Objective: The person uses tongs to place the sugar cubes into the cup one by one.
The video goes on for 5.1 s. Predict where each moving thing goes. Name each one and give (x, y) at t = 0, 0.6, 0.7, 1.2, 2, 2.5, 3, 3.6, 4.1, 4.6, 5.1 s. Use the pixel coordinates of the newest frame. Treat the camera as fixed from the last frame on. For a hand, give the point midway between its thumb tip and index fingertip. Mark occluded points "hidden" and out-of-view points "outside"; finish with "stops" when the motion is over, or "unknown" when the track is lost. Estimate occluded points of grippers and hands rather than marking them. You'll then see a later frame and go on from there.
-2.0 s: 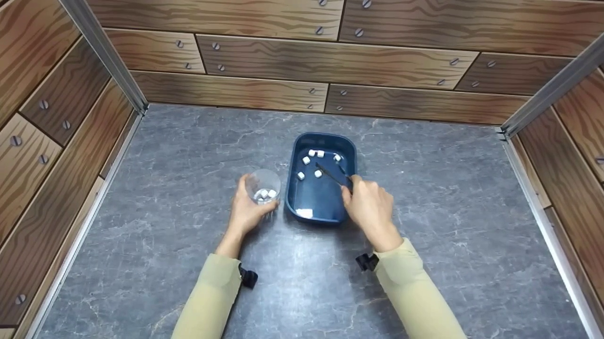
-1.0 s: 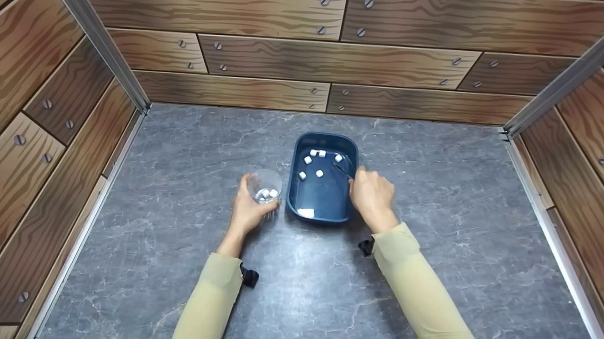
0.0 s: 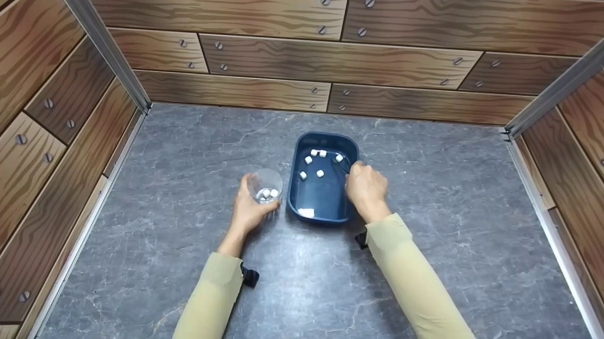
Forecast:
metal tongs: (346, 169) (346, 167) (346, 167) (347, 172) (338, 171) (309, 184) (292, 192) (322, 179) (335, 178) (340, 182) (340, 185)
white sugar cube: (339, 158) (340, 158) (340, 158) (339, 161) (322, 155) (291, 167) hidden hidden hidden hidden hidden
right hand: (360, 177) (363, 177) (364, 177) (362, 181) (355, 188) (332, 201) (316, 210) (341, 197) (352, 191) (356, 195) (356, 197)

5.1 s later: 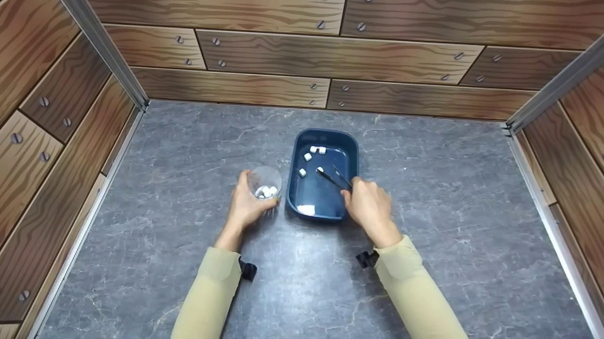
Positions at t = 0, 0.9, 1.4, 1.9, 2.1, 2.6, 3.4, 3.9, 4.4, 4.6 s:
metal tongs: (340, 182) (333, 181) (332, 180) (332, 181) (333, 180) (335, 180) (325, 174) (305, 177) (287, 186) (287, 184)
white sugar cube: (320, 169) (320, 169) (320, 169) (321, 170) (321, 170) (323, 168) (311, 159) (286, 161) (270, 173) (268, 185)
right hand: (356, 194) (350, 195) (348, 194) (349, 195) (350, 194) (351, 193) (343, 187) (325, 190) (309, 200) (308, 199)

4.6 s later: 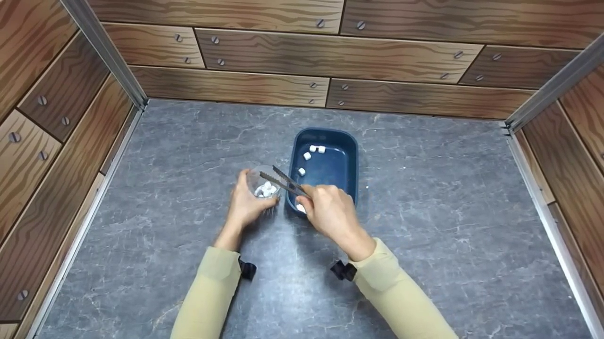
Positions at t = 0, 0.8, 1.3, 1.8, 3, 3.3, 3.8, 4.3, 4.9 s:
metal tongs: (287, 184) (322, 178) (325, 183) (323, 184) (317, 181) (318, 183) (321, 183) (327, 174) (316, 176)
white sugar cube: (302, 171) (302, 171) (302, 171) (302, 171) (303, 170) (304, 171) (307, 172) (313, 160) (296, 159)
right hand: (308, 198) (339, 193) (342, 195) (340, 197) (335, 195) (335, 196) (339, 195) (345, 188) (333, 190)

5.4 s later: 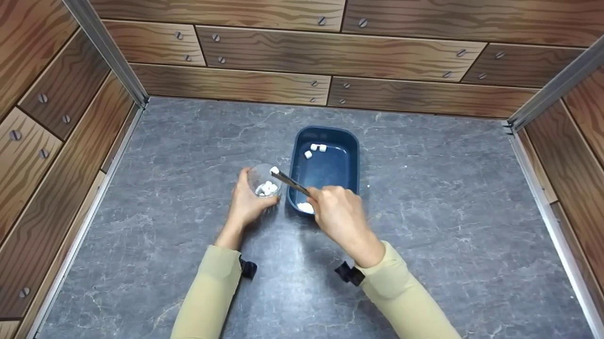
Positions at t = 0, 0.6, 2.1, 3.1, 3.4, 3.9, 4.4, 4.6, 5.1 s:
metal tongs: (294, 185) (302, 180) (328, 171) (323, 165) (321, 163) (322, 164) (325, 171) stops
right hand: (317, 201) (322, 195) (347, 189) (341, 181) (340, 179) (339, 178) (344, 183) (346, 184) (341, 187)

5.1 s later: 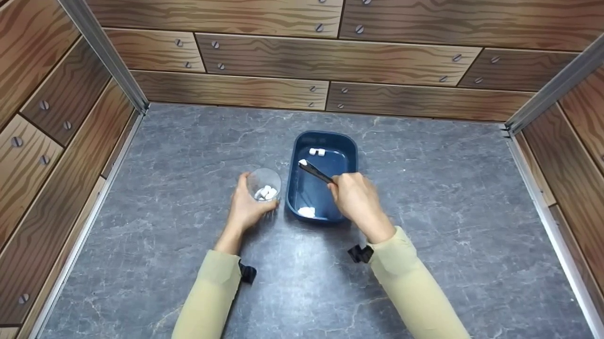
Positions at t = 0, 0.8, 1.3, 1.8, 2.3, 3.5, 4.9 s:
metal tongs: (320, 175) (293, 186) (310, 169) (323, 177) (324, 175) (323, 162) (322, 167)
white sugar cube: (303, 162) (271, 176) hidden hidden hidden hidden hidden
right hand: (339, 190) (315, 203) (331, 189) (343, 192) (342, 190) (341, 177) (342, 183)

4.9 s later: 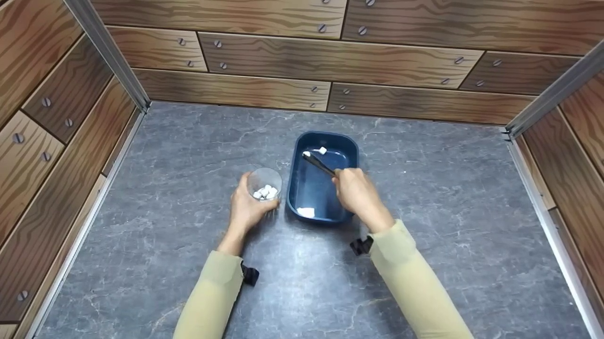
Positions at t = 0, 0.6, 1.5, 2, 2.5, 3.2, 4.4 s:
metal tongs: (323, 168) (298, 183) (310, 178) (333, 171) (335, 164) stops
white sugar cube: (307, 153) (276, 168) (267, 183) stops
right hand: (343, 184) (322, 201) (331, 196) (350, 189) (350, 182) (348, 178) (352, 177)

